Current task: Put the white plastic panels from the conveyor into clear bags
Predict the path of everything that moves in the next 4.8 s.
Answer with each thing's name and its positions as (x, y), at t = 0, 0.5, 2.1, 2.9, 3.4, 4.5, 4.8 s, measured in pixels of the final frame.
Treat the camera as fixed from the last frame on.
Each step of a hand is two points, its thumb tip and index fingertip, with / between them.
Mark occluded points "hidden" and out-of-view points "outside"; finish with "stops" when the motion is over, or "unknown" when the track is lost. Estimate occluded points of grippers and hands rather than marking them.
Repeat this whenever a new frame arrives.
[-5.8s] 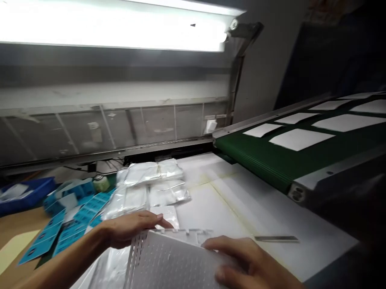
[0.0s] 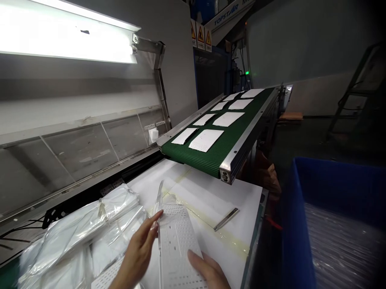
white perforated plastic panels: (178, 246) (169, 243) (156, 248) (160, 251) (145, 260) (143, 265) (143, 265)
clear plastic bag: (175, 237) (169, 233) (160, 229) (162, 241) (150, 245) (146, 261) (146, 261)
left hand: (156, 221)/(160, 211) (150, 224)/(152, 213) (148, 269)/(154, 252) (145, 277)/(150, 267) (139, 256)/(148, 233) (136, 204)/(140, 203) (161, 165)/(167, 153)

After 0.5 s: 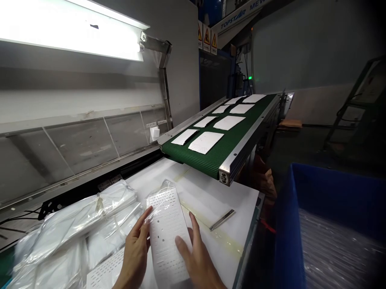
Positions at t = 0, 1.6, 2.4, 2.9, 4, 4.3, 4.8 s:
white perforated plastic panels: (168, 238) (156, 242) (160, 246) (148, 252) (145, 260) stops
clear plastic bag: (167, 229) (160, 225) (161, 237) (152, 238) (147, 256) stops
narrow white plastic panel: (184, 136) (184, 136) (184, 136) (184, 136) (184, 136) (184, 136) (173, 136)
wide white plastic panel: (206, 142) (206, 142) (206, 142) (206, 142) (206, 142) (206, 142) (193, 149)
left hand: (150, 220)/(152, 209) (146, 263)/(152, 246) (142, 270)/(147, 261) (138, 248)/(148, 228) (136, 199)/(140, 199) (162, 163)/(168, 152) (163, 141)/(166, 138)
right hand: (181, 232)/(192, 212) (161, 253)/(164, 239) (165, 264)/(170, 247) (168, 255)/(174, 223) (170, 226)/(174, 217) (186, 157)/(182, 161) (192, 157)/(188, 163)

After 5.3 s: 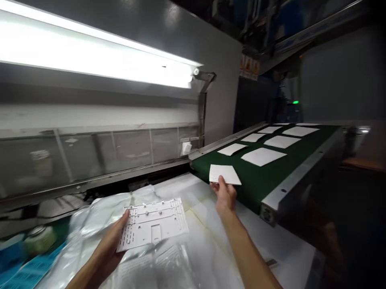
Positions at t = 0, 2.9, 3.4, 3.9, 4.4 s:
wide white plastic panel: (224, 174) hidden (234, 280) (195, 234) (197, 231)
left hand: (134, 212)/(139, 214) (160, 229)/(163, 231) (161, 229)/(163, 230) (162, 225)/(162, 229) (167, 226)/(164, 229)

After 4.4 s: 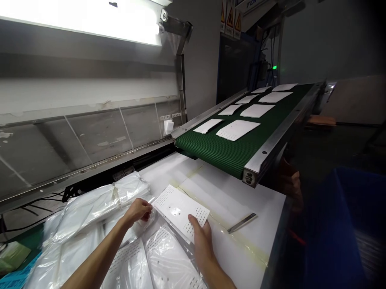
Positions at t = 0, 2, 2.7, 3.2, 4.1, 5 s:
wide white plastic panel: (180, 211) (170, 236) (152, 217) (144, 214) (146, 199) (219, 239)
clear plastic bag: (142, 220) (132, 218) (128, 224) (127, 224) (134, 214) (210, 234)
left hand: (154, 208)/(152, 212) (150, 189)/(150, 194) (138, 193)/(137, 198) (128, 191)/(126, 193) (131, 184)/(131, 187) (195, 221)/(200, 226)
right hand: (195, 213)/(195, 209) (181, 245)/(192, 235) (159, 217)/(160, 208) (154, 216)/(156, 203) (155, 199)/(157, 191) (232, 250)/(242, 233)

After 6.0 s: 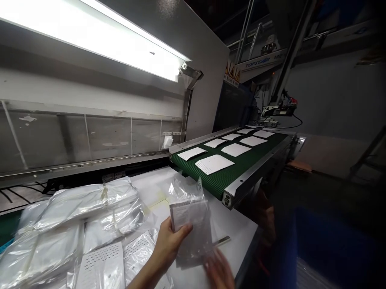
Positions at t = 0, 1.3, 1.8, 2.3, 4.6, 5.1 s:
wide white plastic panel: (192, 231) (199, 260) (163, 257) (148, 259) stops
clear plastic bag: (190, 218) (199, 258) (163, 254) (148, 257) stops
white plastic panel pair: (214, 164) (214, 164) (214, 164) (214, 164) (193, 231) (198, 234)
left hand: (194, 223)/(192, 218) (197, 268)/(199, 245) (159, 255)/(156, 242) (155, 201)/(155, 186) (151, 195)/(154, 194) (156, 214)/(150, 213)
right hand: (212, 256)/(216, 245) (201, 287)/(201, 265) unknown

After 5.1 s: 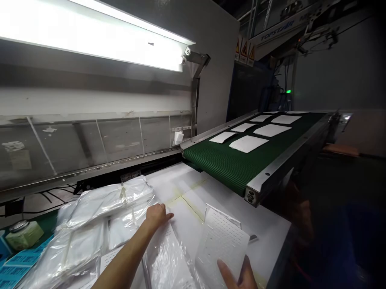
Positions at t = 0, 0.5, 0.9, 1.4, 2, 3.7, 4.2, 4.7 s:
white plastic panel pair: (219, 235) (222, 239) (203, 228) (149, 200) (163, 195) (202, 266) (190, 276) (188, 272)
clear plastic bag: (145, 213) (151, 209) (151, 214) (133, 220) (145, 211) (201, 255) (187, 252) (190, 262)
left hand: (172, 212)/(166, 211) (168, 201)/(165, 206) (157, 200)/(156, 205) (144, 205)/(146, 210) (145, 204)/(140, 203) (188, 215)/(192, 212) (179, 218)/(183, 215) unknown

